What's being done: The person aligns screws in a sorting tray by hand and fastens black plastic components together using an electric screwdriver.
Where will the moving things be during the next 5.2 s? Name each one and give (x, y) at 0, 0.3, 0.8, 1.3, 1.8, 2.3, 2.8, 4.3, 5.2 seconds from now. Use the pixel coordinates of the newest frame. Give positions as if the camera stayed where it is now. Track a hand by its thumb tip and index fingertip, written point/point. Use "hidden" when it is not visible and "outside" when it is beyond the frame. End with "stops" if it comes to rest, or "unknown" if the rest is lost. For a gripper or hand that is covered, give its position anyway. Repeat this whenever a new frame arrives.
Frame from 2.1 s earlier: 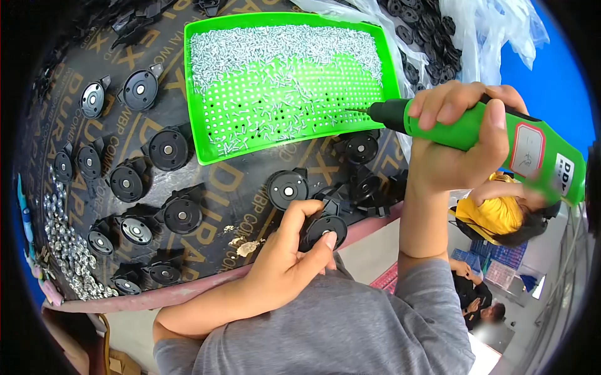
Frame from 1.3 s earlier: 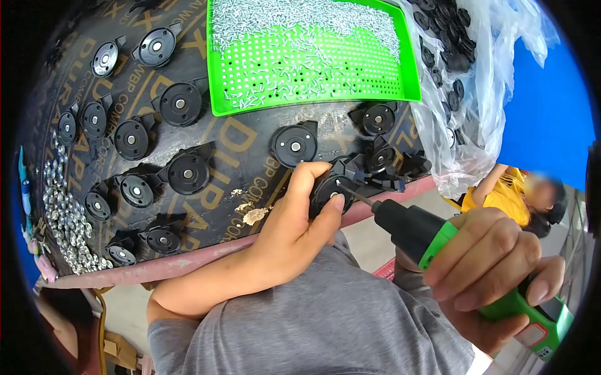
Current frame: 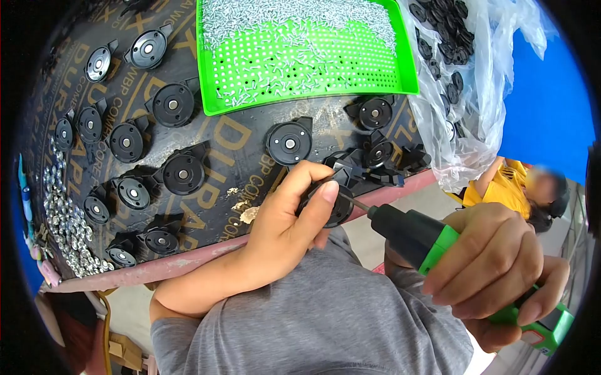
green electric screwdriver: (465, 266) (476, 267) (473, 267) (476, 263) (457, 270) (517, 127) (482, 91) (454, 271) (456, 263)
round black plastic component: (328, 202) (329, 196) (328, 197) (331, 197) (329, 194) (329, 190) (324, 187) stops
left hand: (332, 188)/(337, 187) (330, 187)/(334, 182) (326, 185)/(332, 181) (334, 201)/(330, 179) (331, 197)/(329, 175) (332, 197)/(330, 181) (330, 196)/(326, 178) (328, 193)/(314, 178) (329, 196)/(314, 177)
right hand: (481, 356)/(524, 312) (504, 352)/(537, 304) (497, 346)/(531, 299) (501, 343)/(538, 289) (490, 357)/(519, 322) (567, 139)/(561, 89) (520, 80)/(506, 51) (478, 355)/(517, 308) (483, 347)/(525, 293)

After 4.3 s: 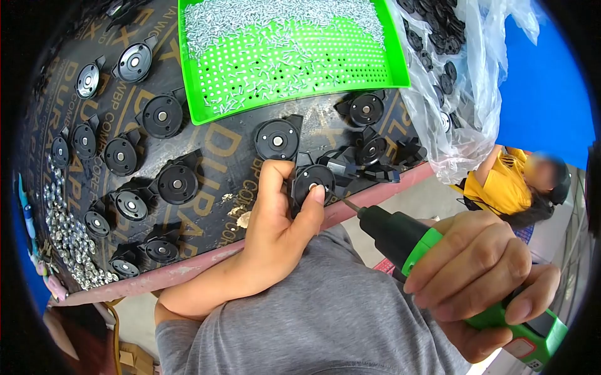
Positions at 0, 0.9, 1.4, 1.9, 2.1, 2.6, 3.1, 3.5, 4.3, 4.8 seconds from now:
green electric screwdriver: (449, 272) (450, 264) (443, 265) (525, 154) (503, 82) (495, 76) (452, 281) (447, 278) (531, 140) (500, 82)
round black plastic component: (313, 186) (313, 188) (312, 190) (327, 200) (325, 204) (305, 192) (304, 191) (301, 190) (304, 175) (304, 175)
round black plastic component: (177, 184) (177, 184) (177, 184) (177, 184) (177, 184) (177, 184) (177, 184) (177, 184) (177, 181) (273, 199)
left hand: (321, 194)/(306, 179) (322, 197)/(306, 178) (318, 199)/(303, 181) (332, 213)/(324, 185) (336, 216)/(329, 184) (311, 191)/(309, 172) (305, 192)/(305, 173) (303, 191)/(304, 176) (183, 206)/(149, 170) (287, 207)/(279, 173)
right hand: (474, 359)/(516, 311) (479, 350)/(523, 296) (474, 350)/(510, 297) (580, 208)/(580, 145) (528, 62)/(508, 35) (507, 57)/(495, 29) (467, 366)/(518, 319) (479, 345)/(509, 299) (583, 183)/(573, 101) (507, 48)/(489, 28)

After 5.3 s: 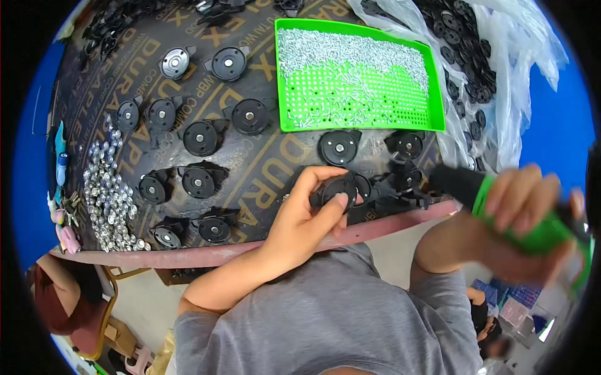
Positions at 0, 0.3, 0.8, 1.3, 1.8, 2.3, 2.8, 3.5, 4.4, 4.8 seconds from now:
green electric screwdriver: (512, 214) (452, 268) (445, 257) (440, 258) (522, 174) (505, 119) (466, 256) (431, 247) (503, 121) (501, 119)
round black plastic component: (336, 193) (333, 197) (336, 198) (335, 199) (339, 207) (328, 198) (331, 196) (330, 199) (339, 205) (334, 195)
left hand: (342, 198)/(344, 176) (339, 199)/(342, 175) (341, 201)/(343, 176) (341, 204)/(342, 179) (347, 209)/(342, 184) (341, 197)/(346, 174) stops
right hand: (559, 264)/(569, 194) (484, 354)/(514, 293) (481, 338)/(504, 269) (471, 341)/(487, 272) (560, 208)/(554, 153) (519, 109)/(502, 82) (510, 343)/(533, 275) (467, 344)/(488, 270) (522, 111)/(505, 86) (514, 103)/(502, 83)

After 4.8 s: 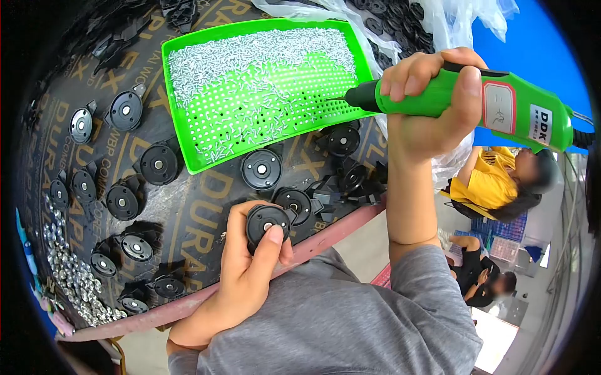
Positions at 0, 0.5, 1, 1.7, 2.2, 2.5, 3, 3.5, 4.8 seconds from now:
green electric screwdriver: (453, 94) (427, 302) (368, 312) (465, 117) (463, 119) (415, 286) (488, 192) (480, 169) (436, 108)
round black plastic component: (268, 225) (274, 221) (275, 223) (285, 237) (272, 229) (278, 226) (275, 216) (293, 235) (293, 235)
round black plastic component: (168, 287) (168, 287) (168, 287) (168, 287) (168, 287) (168, 287) (168, 287) (168, 287) (259, 215)
left hand: (277, 229)/(276, 205) (277, 230)/(281, 212) (279, 234)/(277, 214) (289, 242)/(277, 224) (277, 229)/(279, 206) (281, 229)/(282, 208) (252, 221)/(273, 193) (232, 280)/(207, 260) (268, 211)/(255, 180)
right hand: (468, 72)/(447, 48) outside/(502, 339) outside/(430, 363) (523, 117)/(492, 74) (527, 135)/(496, 84) (487, 366)/(506, 328) (561, 245)/(550, 191) (540, 195)/(522, 163) (496, 111)/(457, 58)

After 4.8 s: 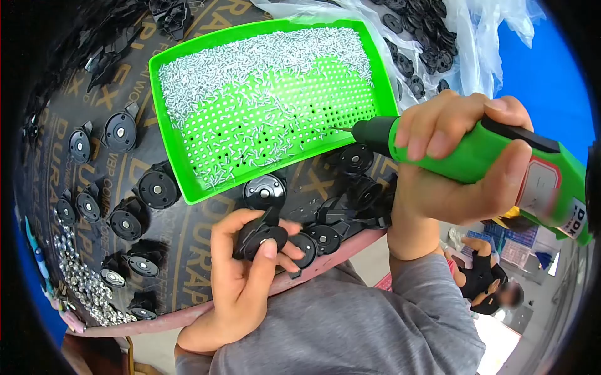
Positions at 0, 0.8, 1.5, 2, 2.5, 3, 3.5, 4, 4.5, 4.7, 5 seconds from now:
green electric screwdriver: (465, 155) (369, 325) (501, 237) (468, 157) (495, 235) (375, 325) (381, 327) (389, 324) (390, 325) (401, 324) (392, 326)
round black plastic component: (262, 240) (266, 228) (270, 237) (271, 243) (278, 237) (277, 235) (277, 239) stops
left hand: (269, 243)/(256, 208) (264, 243)/(255, 205) (272, 246)/(266, 211) (278, 246)/(275, 216) (278, 244)/(281, 217) (277, 244)/(279, 219) (269, 244)/(280, 225) (275, 245)/(282, 225) (277, 246)/(281, 224) (281, 249)/(282, 227) (277, 245)/(281, 228)
right hand: (533, 167)/(500, 94) outside (552, 309)/(565, 250) (533, 177)/(503, 112) (551, 308)/(560, 251) unknown

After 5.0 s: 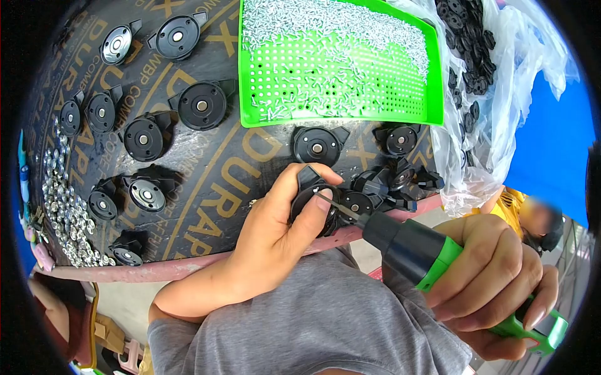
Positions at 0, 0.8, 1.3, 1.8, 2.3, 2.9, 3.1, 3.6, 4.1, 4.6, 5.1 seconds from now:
green electric screwdriver: (460, 277) (461, 276) (451, 295) (522, 160) (525, 212) (461, 274) (466, 278) (482, 269) (464, 281) (462, 291) (447, 292)
round black plastic component: (314, 199) (313, 199) (322, 212) (320, 205) (315, 193) (321, 195) (321, 191) (321, 196) (321, 201) stops
left hand: (325, 198)/(330, 182) (322, 198)/(329, 178) (333, 215)/(337, 196) (335, 216)/(321, 190) (324, 198)/(324, 176) (328, 205)/(331, 177) (325, 206)/(328, 164) (333, 205)/(351, 193) (328, 202)/(348, 189) (333, 209)/(342, 174) (332, 210)/(332, 179)
right hand: (500, 364)/(527, 318) (506, 362)/(530, 309) (477, 372)/(492, 350) (552, 171)/(544, 132) (561, 276)/(568, 224) (501, 362)/(530, 314) (510, 358)/(533, 306) (526, 343)/(548, 290) (503, 368)/(531, 314) (503, 372)/(535, 321) unknown

